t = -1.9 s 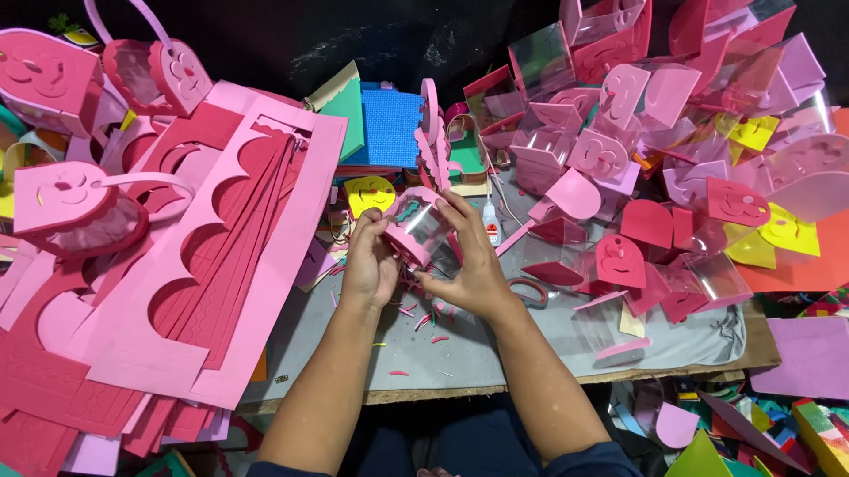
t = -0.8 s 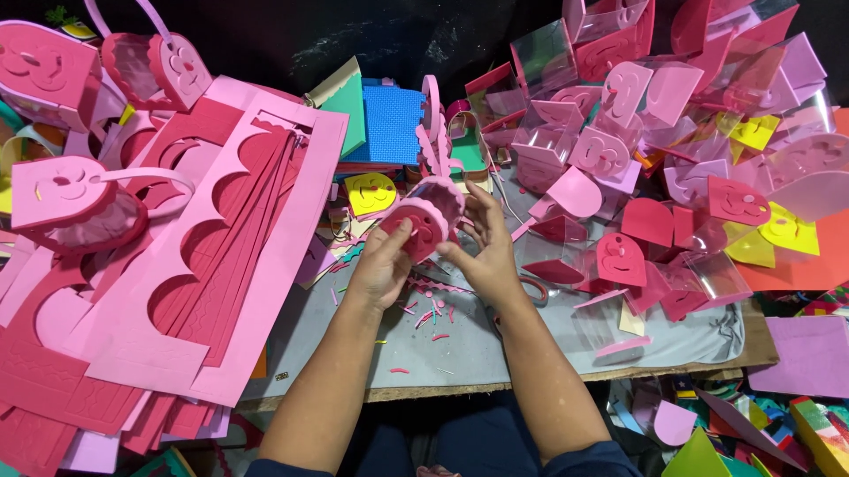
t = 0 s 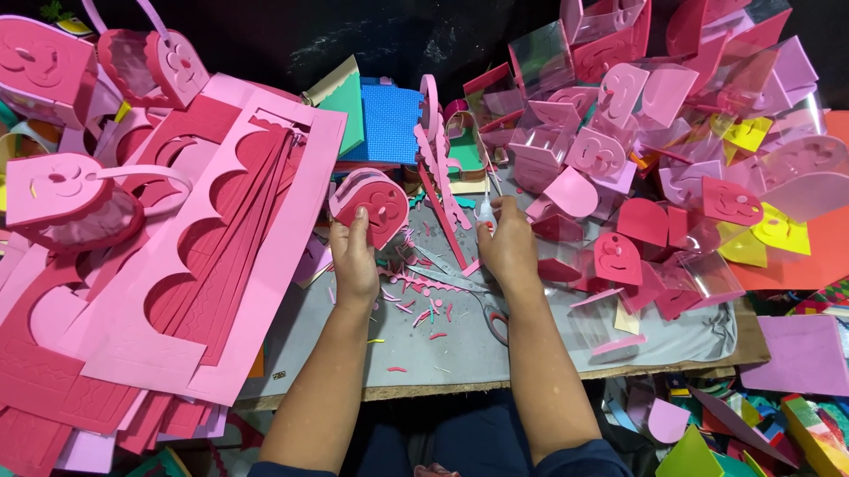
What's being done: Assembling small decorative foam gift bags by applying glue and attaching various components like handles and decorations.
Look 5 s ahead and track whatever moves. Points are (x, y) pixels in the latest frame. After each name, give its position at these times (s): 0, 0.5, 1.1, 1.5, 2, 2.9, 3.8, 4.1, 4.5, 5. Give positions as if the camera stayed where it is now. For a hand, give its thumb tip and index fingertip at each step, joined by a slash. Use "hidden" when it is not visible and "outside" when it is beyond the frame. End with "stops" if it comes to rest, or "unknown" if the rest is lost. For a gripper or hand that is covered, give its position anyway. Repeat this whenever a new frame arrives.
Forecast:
red and pink foam gift bag with clear sides: (370, 208) (390, 220) (394, 225) (397, 225) (396, 226) (392, 222) (383, 218) stops
small white glue bottle: (486, 216) (488, 203) (512, 195) (514, 197) (515, 199) (512, 192) (495, 204) (512, 198) stops
left hand: (361, 210)/(369, 200) (390, 210)/(395, 210) (397, 215)/(400, 215) (400, 219)/(403, 219) (400, 220)/(404, 221) (393, 214)/(396, 214) (375, 211)/(380, 206) stops
right hand: (482, 225)/(494, 206) (486, 203)/(490, 184) (523, 191)/(511, 191) (525, 192)/(515, 190) (523, 192)/(517, 192) (507, 193)/(517, 189) (487, 201)/(492, 192) (503, 194)/(509, 188) (500, 195)/(504, 192) (498, 196)/(501, 192)

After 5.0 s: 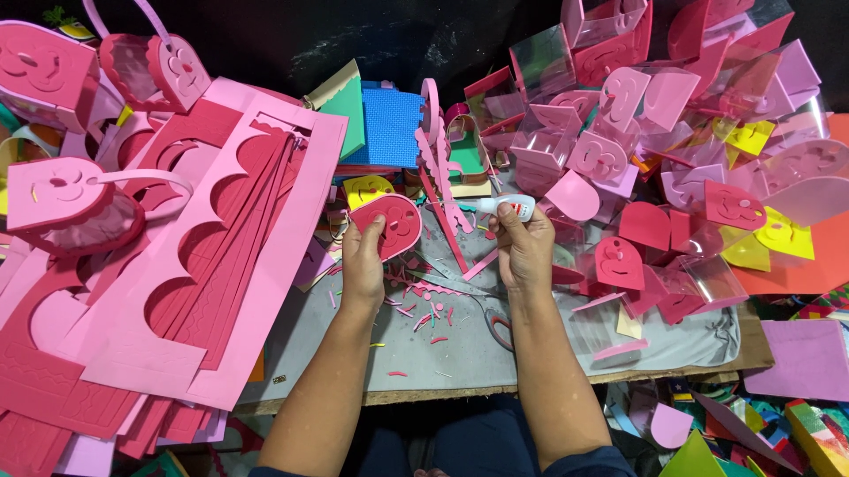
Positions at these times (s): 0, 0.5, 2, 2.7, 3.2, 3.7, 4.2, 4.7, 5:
red and pink foam gift bag with clear sides: (385, 225) (386, 226) (388, 228) (386, 227) (383, 223) (381, 224) (393, 225) (405, 228) (406, 228)
small white glue bottle: (508, 207) (509, 208) (512, 211) (518, 210) (486, 211) (482, 214) hidden hidden hidden
red foam handle strip: (443, 221) (443, 221) (443, 221) (443, 221) (443, 221) (433, 229) (489, 231) (522, 211) (514, 214)
left hand: (377, 217)/(383, 213) (379, 217)/(385, 213) (381, 218)/(386, 214) (381, 218)/(386, 212) (375, 217)/(380, 213) (381, 216)/(381, 210) (407, 224)/(396, 216) (436, 241)/(410, 217) (434, 240)/(410, 216)
right hand: (500, 202)/(503, 197) (502, 202)/(505, 197) (502, 209)/(509, 199) (509, 203)/(515, 196) (480, 217)/(496, 218) (453, 251)/(457, 252) (461, 231)/(465, 224) (462, 225)/(472, 215) (449, 229)/(458, 220)

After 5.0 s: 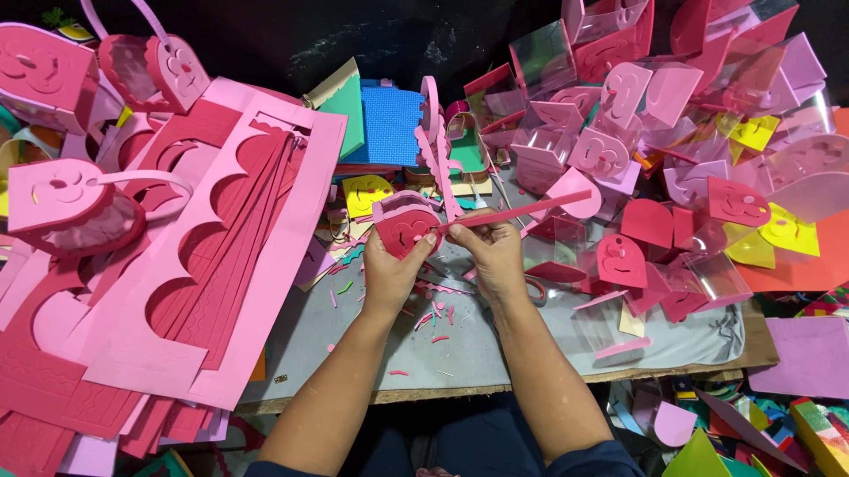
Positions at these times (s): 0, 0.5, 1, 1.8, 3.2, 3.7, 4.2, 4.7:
red and pink foam gift bag with clear sides: (406, 227) (406, 225) (409, 227) (407, 226) (423, 211) (415, 221) (426, 232) (439, 251)
red foam handle strip: (515, 212) (516, 216) (516, 211) (506, 206) (513, 191) (370, 166) (354, 130) (407, 136)
left hand: (434, 239)/(410, 215) (435, 239)/(417, 218) (439, 244)/(426, 224) (439, 244)/(425, 225) (441, 245)/(420, 204) (451, 248)/(384, 195) (426, 241)/(399, 201) (441, 262)/(423, 210)
right hand: (450, 228)/(458, 219) (447, 227)/(459, 219) (444, 229)/(460, 211) (440, 234)/(462, 201) (465, 229)/(484, 182) (456, 233)/(474, 189) (466, 224)/(478, 187) (474, 214)/(464, 195)

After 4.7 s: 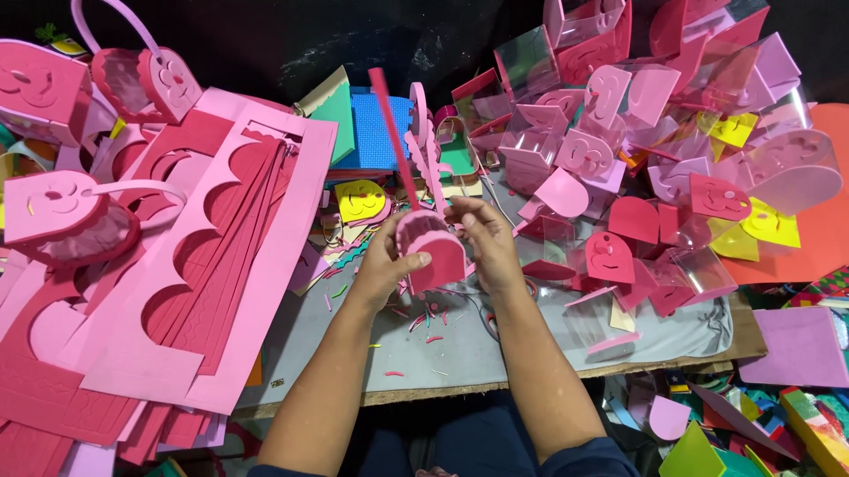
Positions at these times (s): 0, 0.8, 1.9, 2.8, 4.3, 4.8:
red and pink foam gift bag with clear sides: (431, 253) (409, 241) (426, 251) stops
small white glue bottle: hidden (475, 221) (500, 200) (508, 203) stops
red foam handle strip: (395, 140) (350, 126) (390, 158) stops
left hand: (432, 263)/(414, 213) (403, 250)/(393, 200) (409, 237)/(408, 217) stops
right hand: (464, 216)/(454, 197) (483, 208)/(501, 174) (505, 201)/(506, 188) (517, 197)/(504, 193) (521, 195)/(512, 192) (521, 196)/(513, 193)

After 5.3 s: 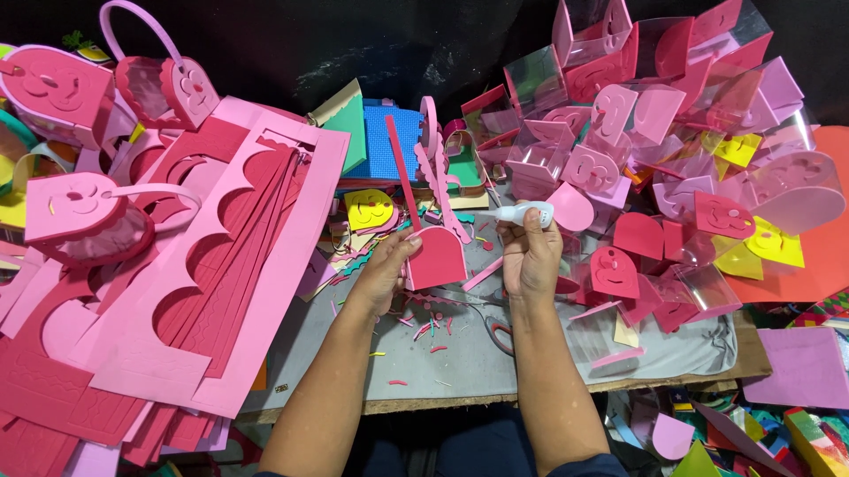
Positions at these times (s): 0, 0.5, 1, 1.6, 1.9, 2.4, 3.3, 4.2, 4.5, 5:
red and pink foam gift bag with clear sides: (434, 258) (440, 267) (443, 279) (428, 269) stops
small white glue bottle: (527, 215) (488, 218) (481, 236) (477, 241) (479, 239) (493, 222) (518, 214) stops
red foam handle strip: (402, 172) (415, 162) (440, 178) (417, 168) (425, 174) (420, 174) (424, 177) stops
left hand: (421, 241)/(419, 232) (427, 253)/(424, 226) (430, 265)/(439, 241) (412, 251)/(422, 231) (417, 251)/(426, 230) (416, 249)/(421, 231) (420, 251)/(424, 231) stops
right hand: (534, 209)/(526, 205) (481, 219)/(497, 223) (477, 223)/(483, 224) (483, 229)/(481, 216) (471, 242)/(482, 232) (497, 215)/(494, 205) (524, 209)/(514, 205) (527, 208)/(518, 204) stops

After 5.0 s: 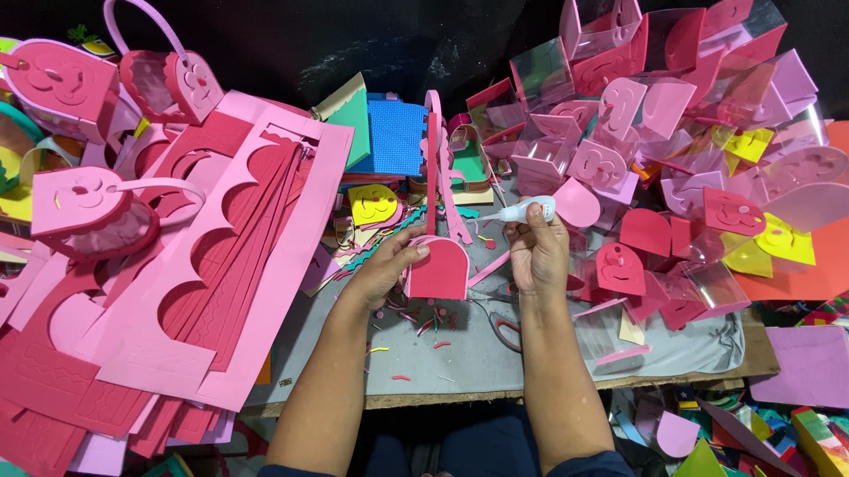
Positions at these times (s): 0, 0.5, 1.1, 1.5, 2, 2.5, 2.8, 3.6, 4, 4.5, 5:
red and pink foam gift bag with clear sides: (436, 268) (434, 264) (437, 271) (441, 284) (451, 301) (446, 275) (446, 275) (448, 276) (441, 268) (428, 242) (455, 226)
small white glue bottle: (529, 211) (517, 209) (481, 229) (481, 229) (481, 229) (481, 229) hidden hidden hidden hidden hidden
red foam handle strip: (432, 172) (426, 168) (434, 173) (453, 180) (486, 225) (463, 228) (458, 208) (456, 204) (444, 194) (423, 173) (451, 152)
left hand: (426, 249)/(431, 230) (421, 244)/(426, 225) (425, 251)/(433, 230) (433, 266)/(444, 242) (444, 285)/(458, 263) (438, 258)/(441, 238) (440, 259)/(440, 239) (439, 260)/(441, 237) (440, 260)/(428, 226) (420, 239)/(407, 213) (399, 233)/(418, 200)
right hand: (536, 203)/(527, 199) (517, 204)/(523, 204) (478, 227)/(492, 232) (486, 217)/(494, 222) (485, 222)/(487, 212) (491, 243)/(479, 225) (460, 244)/(470, 215) (451, 246)/(463, 214) (449, 240)/(471, 212) (466, 235)/(452, 219) (490, 226)/(479, 196)

